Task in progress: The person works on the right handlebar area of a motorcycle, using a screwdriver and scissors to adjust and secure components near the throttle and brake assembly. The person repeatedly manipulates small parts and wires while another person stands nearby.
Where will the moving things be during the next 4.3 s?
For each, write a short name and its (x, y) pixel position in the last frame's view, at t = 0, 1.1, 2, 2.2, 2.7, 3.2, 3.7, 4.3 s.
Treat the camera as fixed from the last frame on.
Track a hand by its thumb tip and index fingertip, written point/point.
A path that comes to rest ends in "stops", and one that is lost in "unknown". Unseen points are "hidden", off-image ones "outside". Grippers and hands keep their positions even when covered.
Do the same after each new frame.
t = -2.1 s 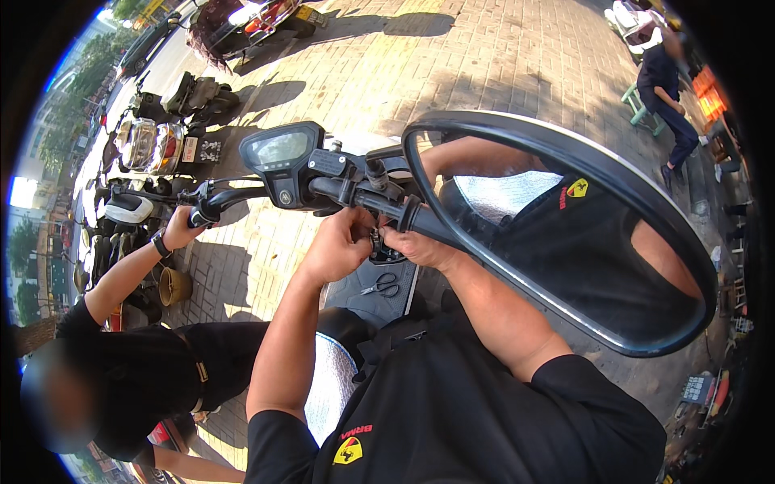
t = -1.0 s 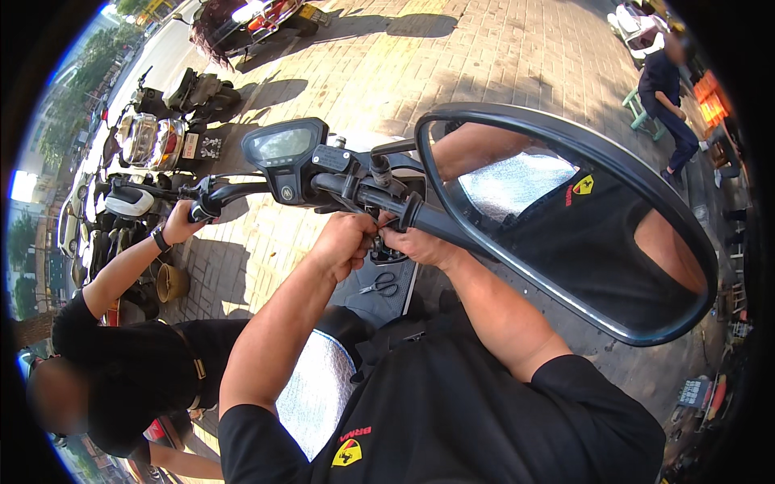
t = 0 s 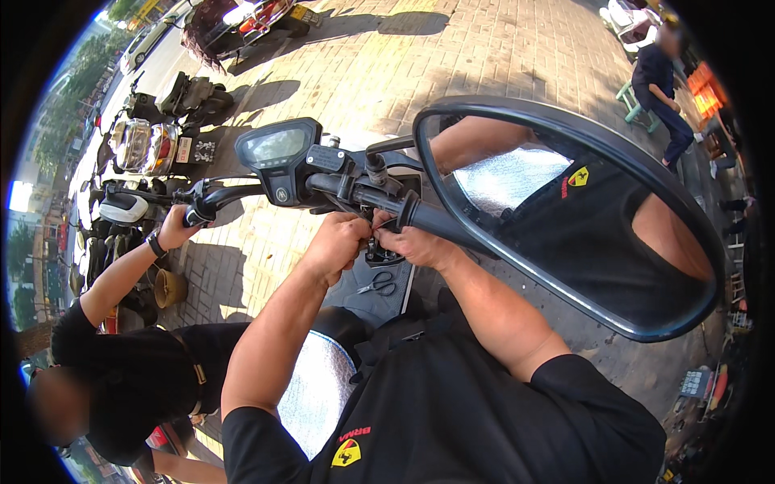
black handlebar switch housing with wires: (383, 253) (383, 253) (381, 255) (383, 255) (385, 252) (390, 251) (399, 248) (426, 230)
left hand: (364, 229)/(369, 243) (364, 229)/(364, 234) (365, 233)/(368, 235) (362, 237)/(361, 235) (364, 232)/(368, 228) (367, 228)/(369, 235) (369, 227)/(366, 227) (393, 288)/(392, 295)
right hand: (370, 231)/(367, 229) (377, 234)/(376, 235) (378, 239)/(378, 236) (370, 243)/(368, 241) (382, 235)/(381, 231) (382, 234)/(382, 233) (389, 229)/(387, 225) (440, 239)/(437, 183)

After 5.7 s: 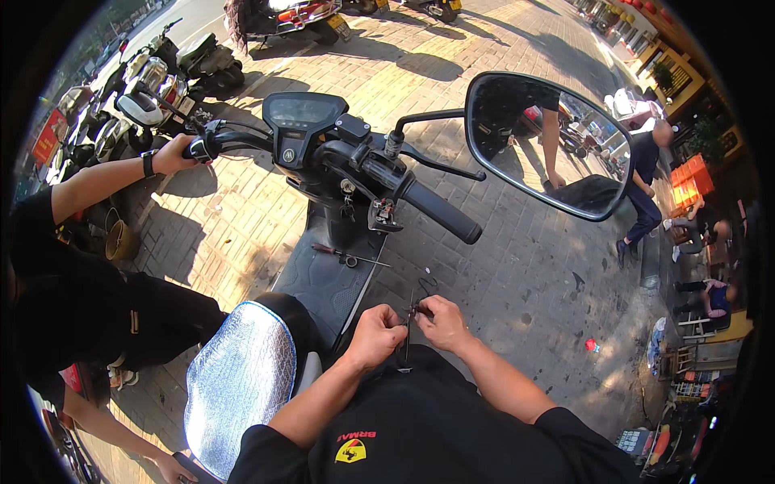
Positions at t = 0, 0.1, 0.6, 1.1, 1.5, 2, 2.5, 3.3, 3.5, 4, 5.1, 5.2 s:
black-handled scissors: (409, 322) (409, 319) (423, 292) (403, 262) (398, 256) (392, 250) (388, 253) (364, 285) (355, 277) hidden hidden hidden
black handlebar switch housing with wires: (383, 217) (383, 217) (384, 217) (383, 224) (380, 229) (377, 228) (379, 225) (392, 230) (392, 230) (395, 221) (392, 229) (390, 231)
left hand: (404, 329)/(396, 329) (409, 324)/(401, 325) (365, 208)/(364, 196) (373, 208)/(374, 204) (373, 208)/(373, 207) (370, 207)/(371, 204) (370, 209)/(372, 207) (359, 261)/(367, 263) (341, 246)/(348, 251) (329, 282)/(328, 284) (378, 209)/(380, 204) (378, 210)/(378, 208)
right hand: (417, 320)/(420, 306) (414, 320)/(415, 309) (417, 297)/(416, 299) (396, 248)/(393, 273) (389, 234)/(387, 264) (383, 223)/(380, 257) (373, 228)/(377, 264) (371, 297)/(383, 286) (389, 271)/(396, 261) (415, 231)/(415, 198) (391, 212)/(389, 209) (389, 214)/(388, 210)

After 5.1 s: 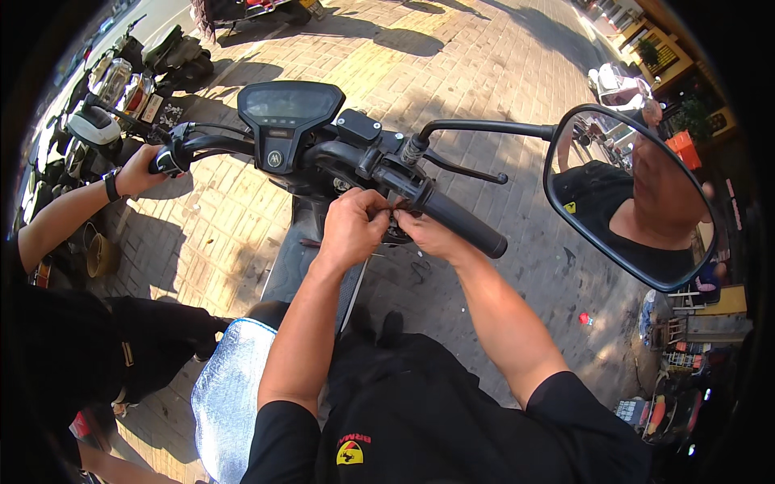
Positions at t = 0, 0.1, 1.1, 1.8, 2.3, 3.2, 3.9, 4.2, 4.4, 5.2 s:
black handlebar switch housing with wires: (396, 231) (394, 233) (375, 236) stops
left hand: (383, 213)/(384, 207) (383, 213)/(381, 211) (373, 208)/(374, 215) (369, 216)/(372, 209) (375, 217)/(377, 210) (372, 217)/(375, 213) (376, 217)/(376, 212) (382, 217)/(376, 212) (382, 217)/(376, 212) (374, 217)/(369, 214)
right hand: (395, 214)/(392, 210) (393, 216)/(391, 211) (380, 220)/(377, 218) (377, 219)/(377, 219) (384, 222)/(381, 219) (382, 221)/(382, 220) (388, 221)/(383, 210) (395, 219)/(388, 216) (395, 215)/(389, 214) (385, 219)/(384, 210)

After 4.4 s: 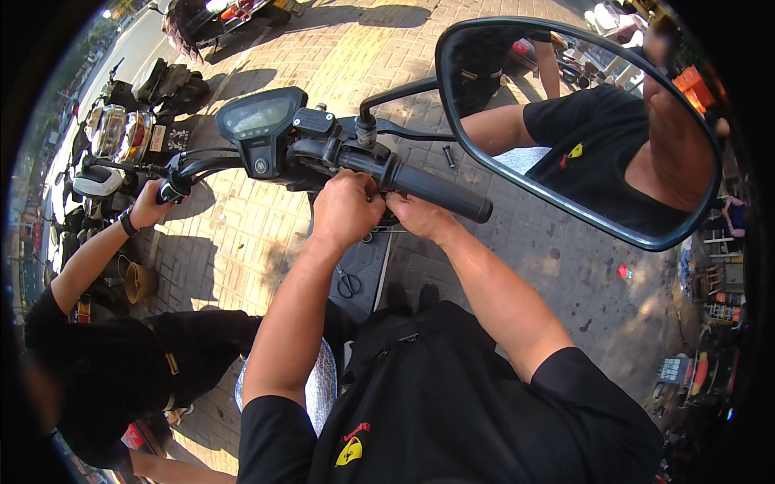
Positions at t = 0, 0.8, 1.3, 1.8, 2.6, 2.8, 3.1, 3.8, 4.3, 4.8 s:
black handlebar switch housing with wires: (386, 218) (380, 220) (379, 223) (376, 223) (377, 225) (376, 224) (375, 224) stops
left hand: (375, 198)/(369, 194) (367, 199)/(362, 198) (365, 203)/(361, 200) (359, 207)/(355, 200) (362, 204)/(361, 197) (364, 202)/(365, 194) (366, 204)/(366, 197) (359, 209)/(352, 201) (358, 205)/(356, 200) (363, 204)/(359, 202)
right hand: (389, 193)/(384, 193) (377, 199)/(376, 191) (376, 199)/(377, 193) (377, 200)/(372, 195) (372, 202)/(368, 199) (373, 201)/(369, 199) (378, 199)/(374, 193) (375, 205)/(374, 203) (371, 209)/(367, 204) (370, 209)/(365, 206)

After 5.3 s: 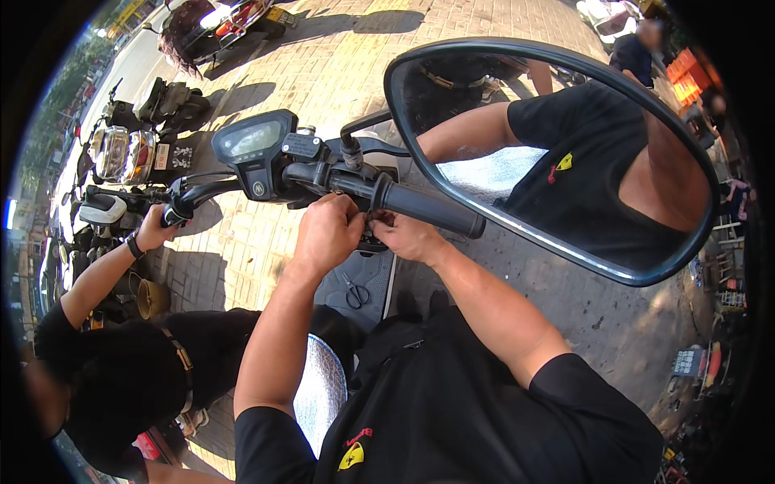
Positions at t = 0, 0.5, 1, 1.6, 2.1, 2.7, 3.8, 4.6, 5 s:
black handlebar switch housing with wires: (371, 242) (372, 245) (370, 242) (370, 241) (373, 240) (378, 221) stops
roll of black electrical tape: hidden hidden hidden hidden hidden (362, 248) (371, 279) (408, 294) (412, 298)
left hand: (356, 217)/(352, 214) (358, 223)/(357, 215) (360, 224)/(353, 222) (361, 220)/(353, 220) (363, 221)/(360, 216) (373, 266)/(370, 266) (374, 295)/(361, 290) (420, 319)/(406, 324) (423, 326)/(406, 333)
right hand: (369, 224)/(366, 225) (370, 227)/(367, 224) (377, 226)/(373, 220) (378, 225)/(373, 216) (379, 220)/(374, 215) (482, 303)/(483, 305) (376, 285)/(367, 279) (440, 301)/(438, 300) (450, 287)/(452, 285)

